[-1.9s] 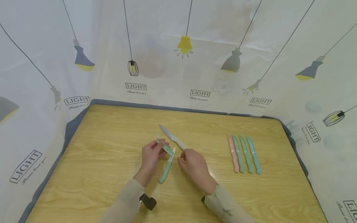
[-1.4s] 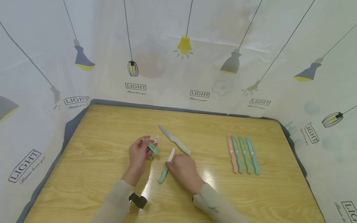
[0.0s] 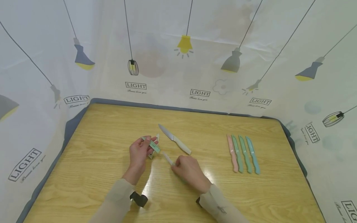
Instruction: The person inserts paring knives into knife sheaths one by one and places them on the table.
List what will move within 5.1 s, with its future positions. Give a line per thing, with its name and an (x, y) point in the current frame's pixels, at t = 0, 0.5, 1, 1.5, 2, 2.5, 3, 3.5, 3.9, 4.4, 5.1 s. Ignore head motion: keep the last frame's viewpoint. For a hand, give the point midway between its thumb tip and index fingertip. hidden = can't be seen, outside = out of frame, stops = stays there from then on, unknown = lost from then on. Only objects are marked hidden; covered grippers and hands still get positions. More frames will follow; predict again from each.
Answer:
mint green knife sheath: (152, 145) (156, 145) (163, 145) (167, 144) (169, 144) (169, 143) (170, 143) (172, 143) (172, 144) stops
mint green paring knife with white blade: (173, 166) (182, 165) (186, 165) (187, 166) (187, 166) (185, 167) (185, 167) (185, 166) stops
left hand: (153, 136) (157, 135) (164, 134) (167, 134) (168, 134) (171, 135) (172, 135) (174, 135) stops
right hand: (175, 164) (182, 162) (185, 161) (185, 163) (186, 163) (184, 163) (183, 163) (183, 162) (183, 161) (182, 160) (182, 158)

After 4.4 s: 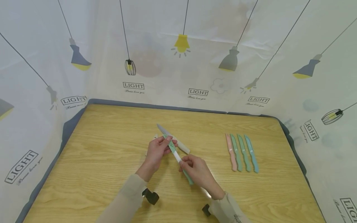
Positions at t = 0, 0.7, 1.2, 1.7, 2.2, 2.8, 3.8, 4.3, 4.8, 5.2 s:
mint green knife sheath: (171, 144) (173, 145) (175, 146) (175, 147) (175, 148) (183, 148) (220, 141) stops
mint green paring knife with white blade: (182, 165) (183, 163) (183, 162) (182, 161) (182, 160) (190, 161) (222, 151) stops
left hand: (173, 136) (175, 136) (176, 137) (176, 138) (177, 139) (179, 141) (155, 137) (149, 135) (154, 136) (156, 138)
right hand: (180, 159) (181, 158) (181, 157) (180, 154) (181, 154) (189, 158) (220, 152) (220, 154) (219, 150) (210, 150)

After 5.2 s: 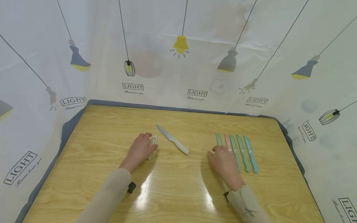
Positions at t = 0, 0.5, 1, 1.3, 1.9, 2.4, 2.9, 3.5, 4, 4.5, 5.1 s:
cream white knife sheath: (153, 144) (154, 142) (155, 143) (156, 143) (157, 147) (156, 147) (152, 148) (153, 147) (154, 146) (157, 145) (162, 142)
cream-handled knife with steel blade: (172, 139) (172, 139) (172, 139) (172, 139) (172, 139) (172, 139) (172, 139) (174, 139) (180, 139) (185, 144) (189, 152)
left hand: (156, 138) (157, 144) (156, 144) (156, 145) (160, 143) (158, 141) (155, 142) (156, 142) (157, 140) (159, 139) (164, 137)
right hand: (210, 150) (205, 149) (202, 150) (201, 150) (190, 145) (180, 142) (178, 143) (179, 144) (184, 143) (187, 148) (189, 155)

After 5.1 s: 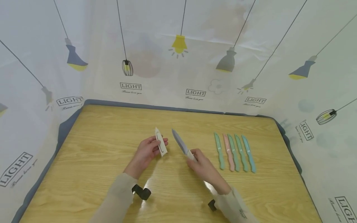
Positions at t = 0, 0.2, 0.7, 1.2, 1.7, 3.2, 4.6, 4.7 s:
cream white knife sheath: (161, 142) (161, 142) (159, 140) (158, 139) (159, 139) (166, 139) (169, 140) (169, 140)
cream-handled knife with steel blade: (187, 152) (187, 155) (188, 164) (188, 166) (188, 166) (186, 168) (184, 163) (184, 163)
left hand: (163, 137) (162, 137) (161, 135) (160, 134) (161, 133) (168, 135) stops
right hand: (188, 155) (188, 157) (189, 165) (189, 167) (189, 167) (184, 167) (182, 160) (182, 160)

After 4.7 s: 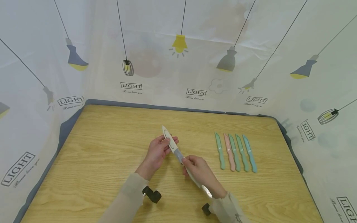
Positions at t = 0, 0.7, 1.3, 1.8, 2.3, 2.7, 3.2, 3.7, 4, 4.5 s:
cream white knife sheath: (170, 139) (170, 140) (171, 140) (171, 141) (172, 141) (172, 141) (173, 141) (173, 141) (173, 141) (184, 139)
cream-handled knife with steel blade: (185, 162) (184, 161) (182, 159) (182, 158) (181, 157) (181, 156) (181, 154) (181, 154) (180, 154) (190, 153)
right hand: (182, 160) (182, 159) (181, 157) (181, 156) (180, 154) (180, 153) (180, 152) (180, 153) (181, 155) (191, 156)

